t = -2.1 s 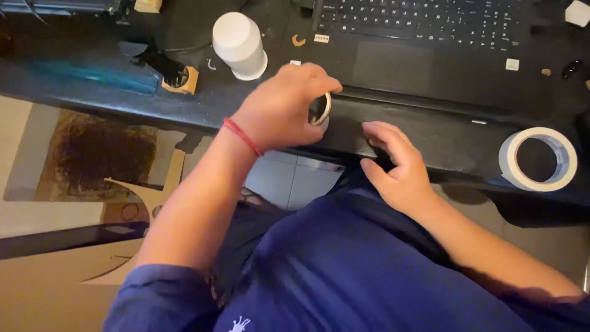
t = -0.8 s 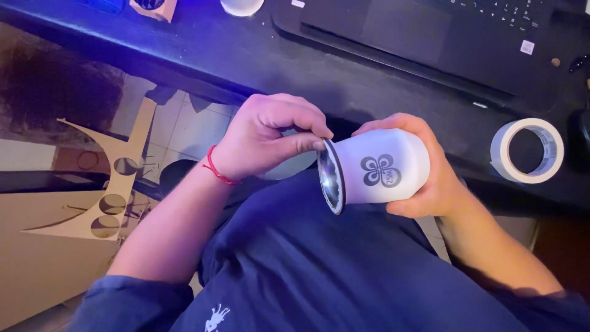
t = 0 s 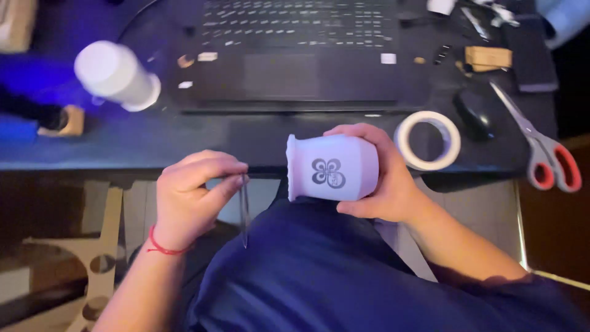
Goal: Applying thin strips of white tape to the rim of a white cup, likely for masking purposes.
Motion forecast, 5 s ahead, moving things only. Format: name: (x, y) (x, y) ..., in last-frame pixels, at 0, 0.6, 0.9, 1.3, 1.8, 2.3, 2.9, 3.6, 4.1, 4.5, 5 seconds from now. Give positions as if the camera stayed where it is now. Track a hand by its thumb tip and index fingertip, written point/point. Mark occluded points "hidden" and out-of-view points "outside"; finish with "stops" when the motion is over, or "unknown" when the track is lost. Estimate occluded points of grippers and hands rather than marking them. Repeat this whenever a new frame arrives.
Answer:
white cup with butterfly logo: (333, 168) (423, 143) (382, 173) (305, 238) (292, 250) (287, 252) (282, 275) (282, 269) (281, 261) (291, 262) (291, 264)
thin brown ring: (244, 208) (318, 131) stops
left hand: (246, 176)/(246, 168) (299, 121)/(292, 112) (311, 201)/(311, 187) (280, 281)/(280, 267) (263, 286)/(261, 279) (260, 298)/(257, 288) (248, 313)/(258, 288) (253, 292)/(250, 283) (251, 282)/(245, 272) (229, 289)/(235, 287) (226, 306)/(235, 297)
right hand: (334, 209)/(349, 134) (423, 187)/(454, 113) (401, 218)/(398, 136) (352, 253)/(301, 215) (312, 282)/(298, 219) (320, 294)/(314, 192) (316, 281)/(287, 226) (311, 291)/(294, 221) (308, 306)/(303, 210) (307, 302)/(297, 226) (305, 298)/(291, 228)

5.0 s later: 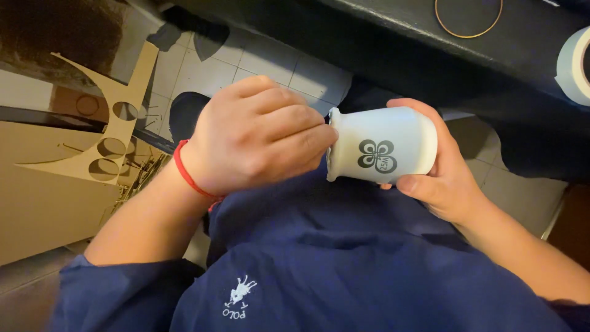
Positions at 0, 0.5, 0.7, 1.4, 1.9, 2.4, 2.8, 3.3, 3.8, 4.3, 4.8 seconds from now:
white cup with butterfly logo: (382, 144) (374, 146) (377, 145) (371, 153) (367, 157) (370, 159) (411, 145) (419, 110) (458, 78) (450, 93) (429, 93)
thin white tape strip: hidden hidden hidden hidden (316, 124) (316, 115) (317, 108) (313, 145) (281, 110) outside outside
left hand: (322, 132)/(327, 135) (315, 111)/(318, 114) (318, 134)/(331, 121) (316, 112)/(315, 119) (308, 86)/(306, 93) (311, 91)/(308, 98) (295, 67)/(304, 64) (346, 113)/(341, 119) (309, 79)/(303, 102) outside outside
right hand: (396, 182)/(392, 107) (386, 184)/(386, 109) (389, 181)/(388, 108) (385, 188)/(380, 114) (384, 196)/(380, 117) (384, 203)/(387, 118) (444, 192)/(405, 115) (470, 142)/(415, 106) (470, 118)/(461, 75) (457, 127)/(460, 83) (440, 129)/(441, 78)

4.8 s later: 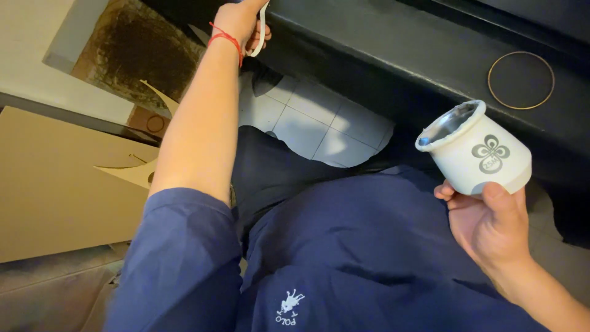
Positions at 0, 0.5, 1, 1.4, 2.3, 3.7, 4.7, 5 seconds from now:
white cup with butterfly logo: (478, 152) (474, 153) (479, 164) (489, 179) (502, 152) (466, 182) (451, 174) (448, 174)
thin white tape strip: (262, 30) (291, 52) stops
thin white tape strip: hidden hidden hidden (441, 183) (418, 161) (392, 182) (336, 34) (333, 52)
left hand: outside/(264, 27) outside/(217, 14) (419, 188)/(430, 150) (427, 179)/(426, 177) (369, 178)/(369, 184) (363, 189)/(405, 168) (321, 53)/(338, 10) (329, 47)/(339, 23)
right hand: (488, 186)/(489, 140) (496, 192)/(484, 145) (547, 204)/(461, 159) (562, 218)/(461, 168) (466, 191)/(573, 148) (433, 215)/(514, 196) (431, 215)/(495, 164) (429, 217)/(491, 163)

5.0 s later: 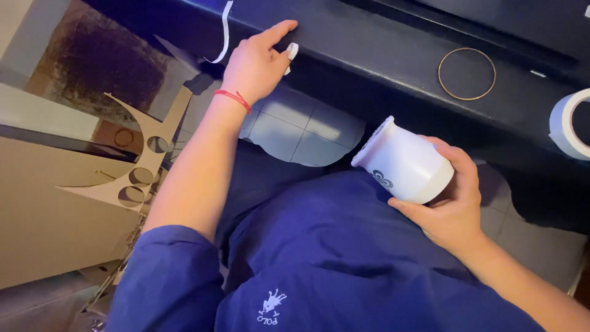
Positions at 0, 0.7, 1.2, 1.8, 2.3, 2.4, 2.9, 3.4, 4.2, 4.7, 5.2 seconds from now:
white cup with butterfly logo: (405, 163) (400, 164) (401, 168) (411, 175) (407, 179) (406, 179) (404, 182) (401, 181) (388, 191) (405, 192) (435, 165)
thin white tape strip: (291, 54) (307, 25) (310, 27) (296, 53) stops
long thin white tape strip: hidden hidden hidden hidden hidden hidden hidden hidden (342, 160) (363, 159) (371, 141)
left hand: (288, 50)/(296, 27) (301, 26)/outside (301, 17)/outside (361, 157)/(373, 151) (361, 175)/(371, 167) (363, 174)/(367, 167) (350, 165)/(345, 173) (328, 150)/(332, 161) (327, 147)/(315, 153) (354, 155)/(365, 151) (345, 137)/(360, 139)
right hand: (392, 205)/(439, 150) (389, 207)/(434, 150) (390, 209)/(435, 152) (409, 219)/(449, 152) (412, 225)/(439, 151) (410, 225)/(436, 152) (392, 226)/(438, 166) (390, 224)/(433, 165) (386, 229)/(417, 168) (437, 223)/(413, 156) (492, 169)/(423, 146)

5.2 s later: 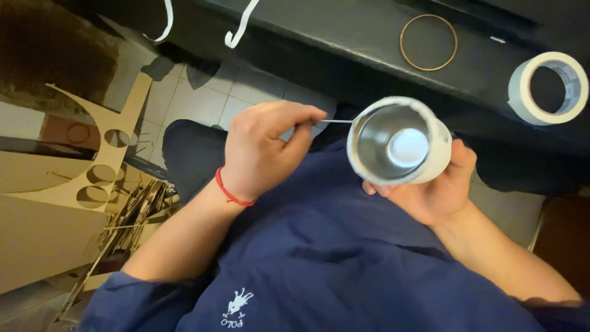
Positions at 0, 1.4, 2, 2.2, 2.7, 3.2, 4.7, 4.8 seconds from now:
white cup with butterfly logo: (399, 142) (402, 140) (414, 120) (416, 123) (427, 119) (421, 132) (421, 120) (421, 119)
long thin white tape strip: (334, 121) (340, 136) (339, 146) (343, 148) (337, 141) (332, 144) (293, 177) (293, 176)
left hand: (307, 118)/(322, 120) (332, 138)/(344, 139) (329, 153)/(329, 168) (340, 160)/(331, 175) (323, 160)/(304, 185) (341, 160)/(324, 158) (362, 132)/(352, 139) (363, 129)/(350, 140)
right hand: (455, 142)/(388, 123) (438, 178)/(400, 129) (441, 148)/(427, 112) (429, 160)/(441, 112) (404, 163)/(475, 118) (395, 172)/(472, 132) (402, 144)/(441, 158) (405, 142)/(439, 158)

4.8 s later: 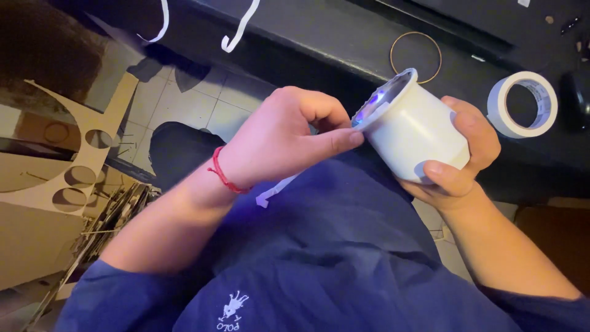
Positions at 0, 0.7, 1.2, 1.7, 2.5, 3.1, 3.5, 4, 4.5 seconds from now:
white cup with butterfly logo: (413, 128) (441, 103) (419, 112) (404, 118) (392, 112) (392, 132) (385, 150) (392, 147) (397, 147)
long thin white tape strip: (290, 180) (145, 105) (116, 24) (129, 24) (170, 11) stops
left hand: (360, 136)/(346, 146) (166, 53)/(167, 58) outside outside (82, 21)/(90, 6) (353, 148)/(354, 131) (350, 159)/(361, 139) (347, 180)/(354, 170) (348, 169)/(353, 158)
right hand: (397, 149)/(430, 165) (417, 137)/(464, 138) (406, 139)/(442, 136) (397, 143)/(426, 138) (375, 153)/(436, 105) (381, 183)/(434, 120) (370, 181)/(417, 159) (405, 196)/(418, 115) (382, 201)/(434, 124)

